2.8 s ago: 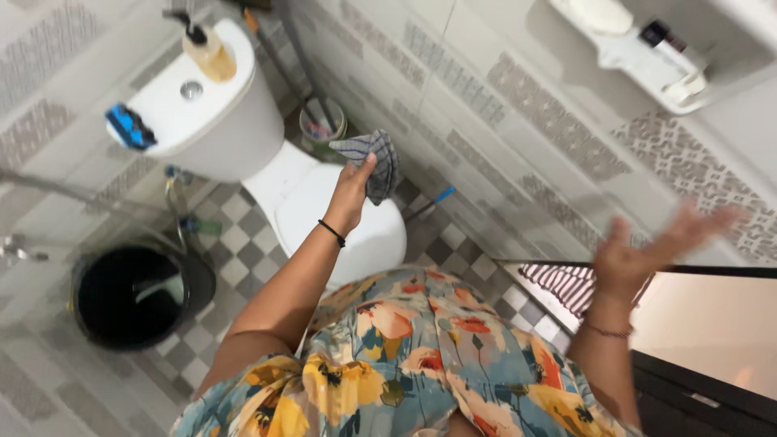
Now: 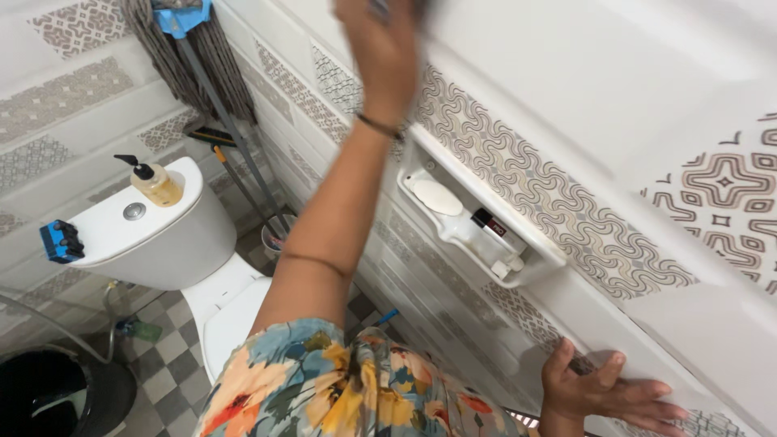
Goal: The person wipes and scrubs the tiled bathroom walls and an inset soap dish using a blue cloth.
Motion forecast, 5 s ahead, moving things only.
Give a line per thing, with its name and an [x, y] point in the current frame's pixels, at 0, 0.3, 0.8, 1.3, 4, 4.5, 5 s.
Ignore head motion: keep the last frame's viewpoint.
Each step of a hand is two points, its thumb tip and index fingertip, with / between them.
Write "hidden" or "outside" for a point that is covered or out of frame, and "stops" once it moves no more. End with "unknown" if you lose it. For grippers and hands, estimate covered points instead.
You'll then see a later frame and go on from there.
blue-grey checked cloth: [401, 8] [520, 110] [434, 81] [348, 226] hidden hidden outside
left hand: [440, 21]/outside [542, 146]/[565, 103] [449, 96]/[409, 28] [346, 220]/[349, 206] [681, 96]/[767, 39] [685, 95]/[758, 42] [677, 104]/[703, 84]
right hand: [568, 345]/[623, 356] [576, 348]/[634, 359] [580, 341]/[633, 348] [562, 313]/[617, 335] unknown

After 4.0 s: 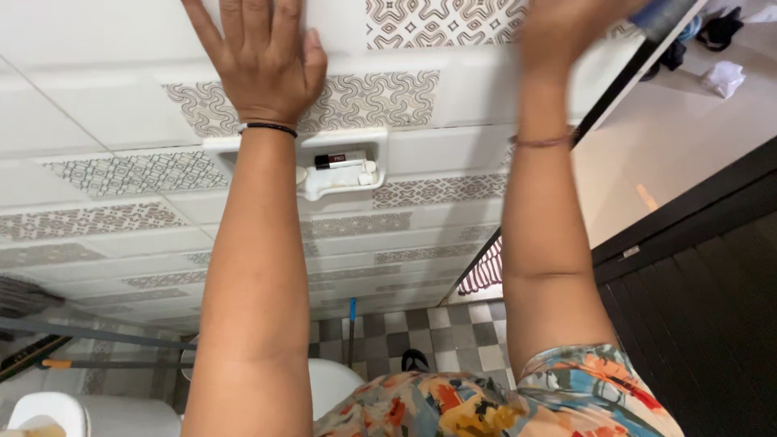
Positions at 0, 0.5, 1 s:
left hand: [299, 39]/outside [298, 37]/outside [303, 44]/[301, 21]

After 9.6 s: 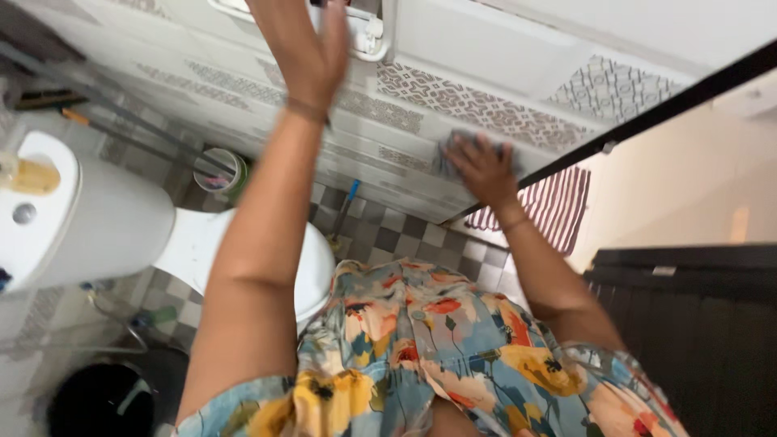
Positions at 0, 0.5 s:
blue-grey checked cloth: [476, 157] [387, 149]
left hand: [337, 1]/outside [401, 160]/[376, 124]
right hand: [456, 158]/[444, 146] [470, 194]/[412, 162]

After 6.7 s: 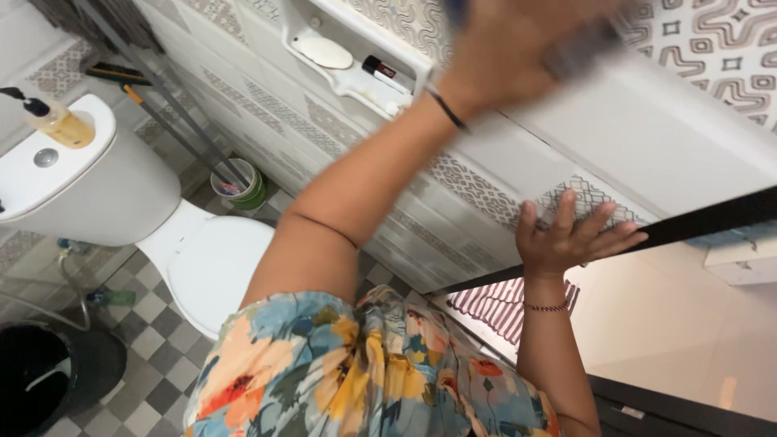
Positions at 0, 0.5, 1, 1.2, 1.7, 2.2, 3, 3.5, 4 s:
blue-grey checked cloth: [565, 36] outside outside [267, 12] [440, 211] [580, 77] hidden hidden hidden
left hand: [592, 60]/[604, 30] outside outside [289, 23]/outside [391, 188]/[417, 170] [322, 94]/[340, 58] [459, 63]/outside [453, 64]/outside [440, 91]/[444, 14]
right hand: [531, 206]/[570, 190] [554, 216]/[602, 206] [573, 230]/[622, 219] [581, 220]/[631, 213] [443, 215]/[459, 197] [555, 65]/[558, 20] unknown

